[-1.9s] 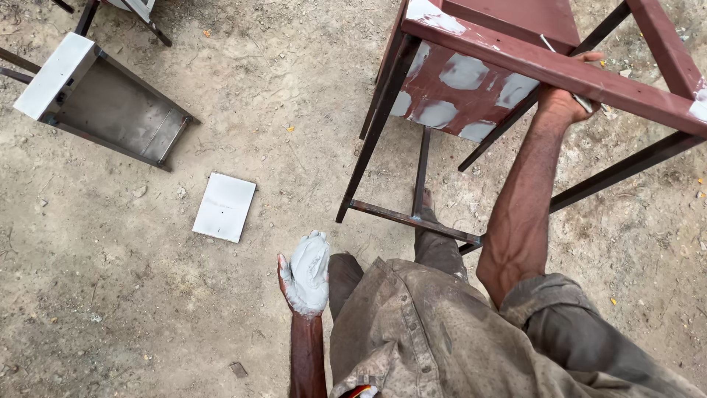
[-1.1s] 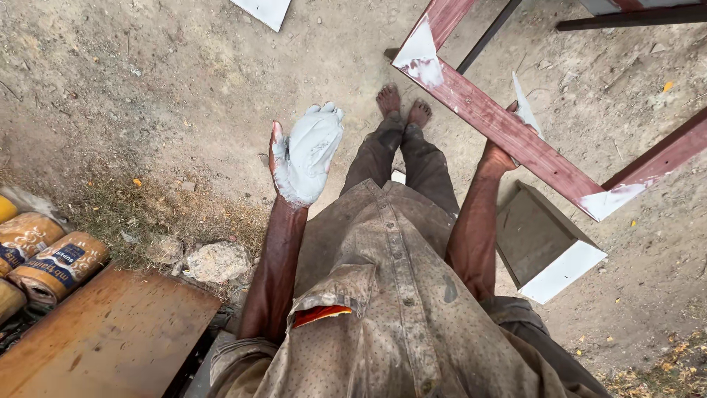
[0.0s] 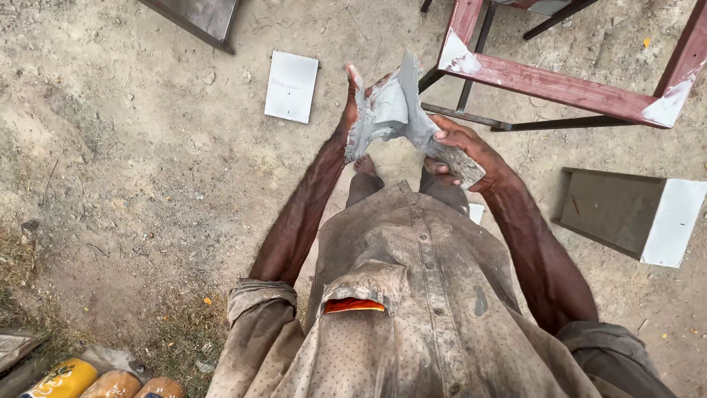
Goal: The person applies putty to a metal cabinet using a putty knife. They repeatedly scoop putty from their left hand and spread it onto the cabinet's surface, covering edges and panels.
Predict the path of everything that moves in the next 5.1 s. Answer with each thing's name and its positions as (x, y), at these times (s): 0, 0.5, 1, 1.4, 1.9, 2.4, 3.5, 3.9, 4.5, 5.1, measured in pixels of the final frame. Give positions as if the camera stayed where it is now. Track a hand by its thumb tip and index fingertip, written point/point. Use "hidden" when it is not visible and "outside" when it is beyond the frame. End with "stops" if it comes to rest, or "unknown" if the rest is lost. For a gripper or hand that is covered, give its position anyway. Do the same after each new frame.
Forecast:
putty knife: (425, 127) (401, 152) (459, 97) (420, 122) (392, 148) (459, 92) (430, 125) (412, 130) (460, 92) (443, 129)
lump of grey putty: (386, 108) (391, 137) (444, 65) (386, 83) (391, 59) (336, 94) (347, 95) (406, 64) (338, 71) (345, 55)
left hand: (365, 81)/(406, 83) (292, 40)/(351, 11) (328, 46)/(377, 43) (343, 44)/(402, 32) (387, 2)/(420, 41) (334, 51)/(361, 76) (350, 51)/(373, 75) (392, 17)/(438, 34) (325, 23)/(365, 43) (340, 7)/(377, 27)
right hand: (439, 139)/(419, 117) (444, 156)/(389, 153) (449, 136)/(455, 79) (409, 166)/(424, 117) (394, 169)/(400, 138) (433, 122)/(469, 102) (404, 149)/(440, 128) (389, 163)/(415, 130) (435, 117)/(471, 100) (426, 149)/(448, 136)

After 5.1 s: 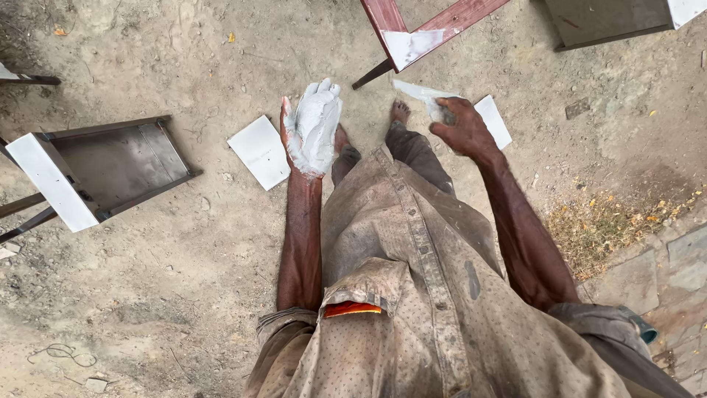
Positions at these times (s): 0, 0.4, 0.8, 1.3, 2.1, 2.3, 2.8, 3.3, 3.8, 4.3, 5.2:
putty knife: (431, 99) (498, 122) (468, 123) (543, 52) outside outside outside outside outside outside (424, 70)
lump of grey putty: (315, 127) (386, 135) (412, 80) (473, 10) (474, 95) (501, 96) (513, 93) (525, 77) (512, 90) (561, 44) (378, 134)
left hand: (281, 100)/(316, 81) (351, 107)/(403, 90) (371, 52)/(428, 22) outside (448, 86)/(459, 59) (470, 95)/(480, 65) (483, 87)/(491, 61) (495, 70)/(504, 43) (483, 87)/(493, 60) (519, 46)/outside (344, 157)/(357, 94)
right hand: (433, 128)/(439, 100) (509, 163)/(488, 123) (480, 161)/(475, 116) (573, 79)/(537, 51) outside outside outside outside outside outside (468, 76)/(416, 65)

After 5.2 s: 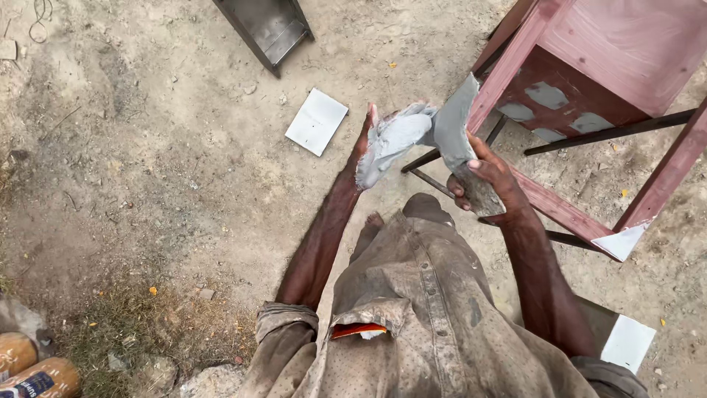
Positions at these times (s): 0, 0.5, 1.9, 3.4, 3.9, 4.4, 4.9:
putty knife: (458, 138) (392, 77) outside outside outside outside outside
lump of grey putty: (395, 138) (369, 64) outside outside outside outside outside
left hand: (368, 112)/(416, 111) (365, 10)/(400, 27) outside outside outside outside outside
right hand: (473, 165)/(457, 138) (425, 74)/(386, 70) outside outside outside outside outside

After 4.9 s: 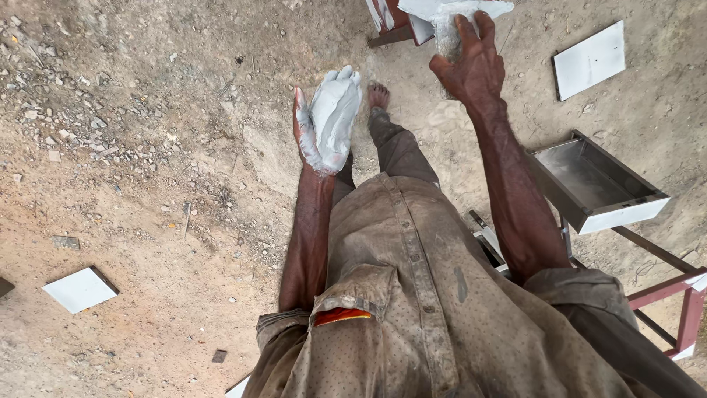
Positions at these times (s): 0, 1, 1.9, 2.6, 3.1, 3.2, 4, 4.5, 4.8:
putty knife: (451, 18) (451, 88) outside outside outside outside outside outside outside
lump of grey putty: (334, 116) (321, 141) outside outside outside outside outside outside outside
left hand: (293, 91)/(333, 70) (282, 113)/(332, 104) outside outside outside outside outside outside outside
right hand: (439, 63)/(465, 19) (474, 109)/(442, 101) outside outside outside outside outside outside outside

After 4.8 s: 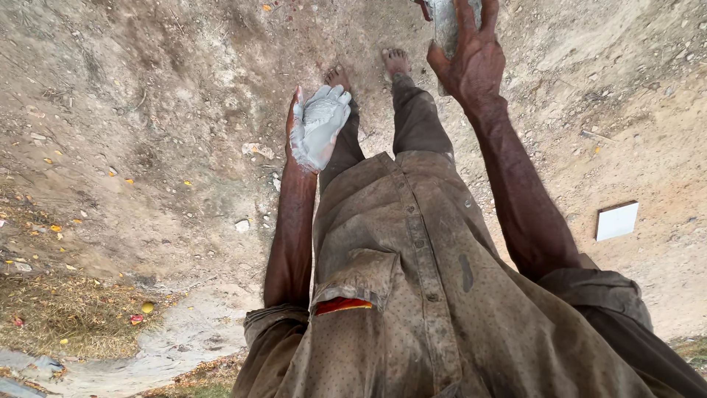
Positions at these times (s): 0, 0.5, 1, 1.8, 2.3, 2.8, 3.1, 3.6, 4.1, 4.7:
putty knife: (445, 24) (433, 76) (463, 32) (446, 87) (490, 92) (578, 121) (606, 134) (525, 136) (523, 62) (457, 13)
lump of grey putty: (320, 125) (361, 98) (344, 56) (318, 102) (434, 84) (568, 108) (594, 125) (496, 136) (451, 136) (418, 49)
left hand: (295, 92)/(327, 85) (331, 55)/(377, 45) (289, 19)/outside (278, 68)/(324, 46) (424, 38)/(449, 38) (539, 52)/(526, 14) (542, 62)/(629, 37) (468, 136)/(499, 99) (419, 146)/(420, 105) (394, 45)/(400, 19)
right hand: (440, 50)/outside (427, 128)/(445, 76) (451, 72)/(477, 21) (442, 125)/(452, 87) (500, 125)/(481, 87) (620, 121)/(555, 131) (649, 129)/(578, 136) (545, 167)/(535, 136) (543, 86)/(513, 70) (474, 26)/(455, 7)

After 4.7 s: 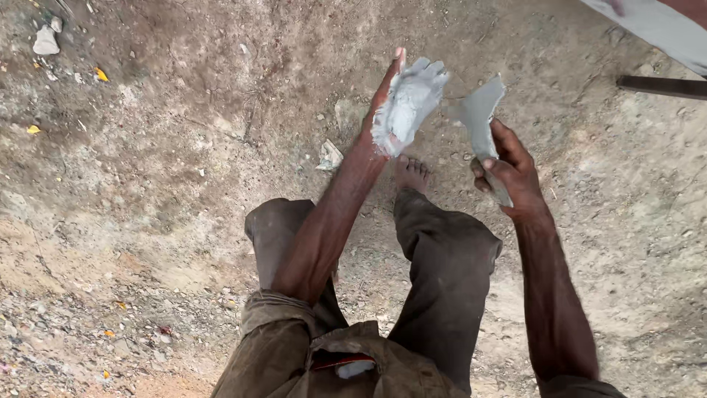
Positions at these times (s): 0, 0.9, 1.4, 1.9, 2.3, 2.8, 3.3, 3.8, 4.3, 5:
putty knife: (484, 127) outside outside outside outside (451, 96) outside outside (505, 42) outside
lump of grey putty: (409, 105) (400, 78) (407, 98) (413, 100) (412, 90) (419, 59) (375, 82) (370, 93) (412, 62) (375, 73)
left hand: (394, 48)/(428, 50) (395, 28)/(426, 33) (400, 59)/(427, 62) (406, 66)/(431, 70) (399, 52)/(433, 51) (386, 20)/outside (354, 44)/(394, 33) (353, 58)/(387, 53) (393, 16)/(440, 12) (347, 29)/(397, 14)
right hand: (485, 163)/(487, 120) (628, 19)/outside outside outside outside (440, 133)/(455, 92) outside outside (469, 92)/(512, 44) outside

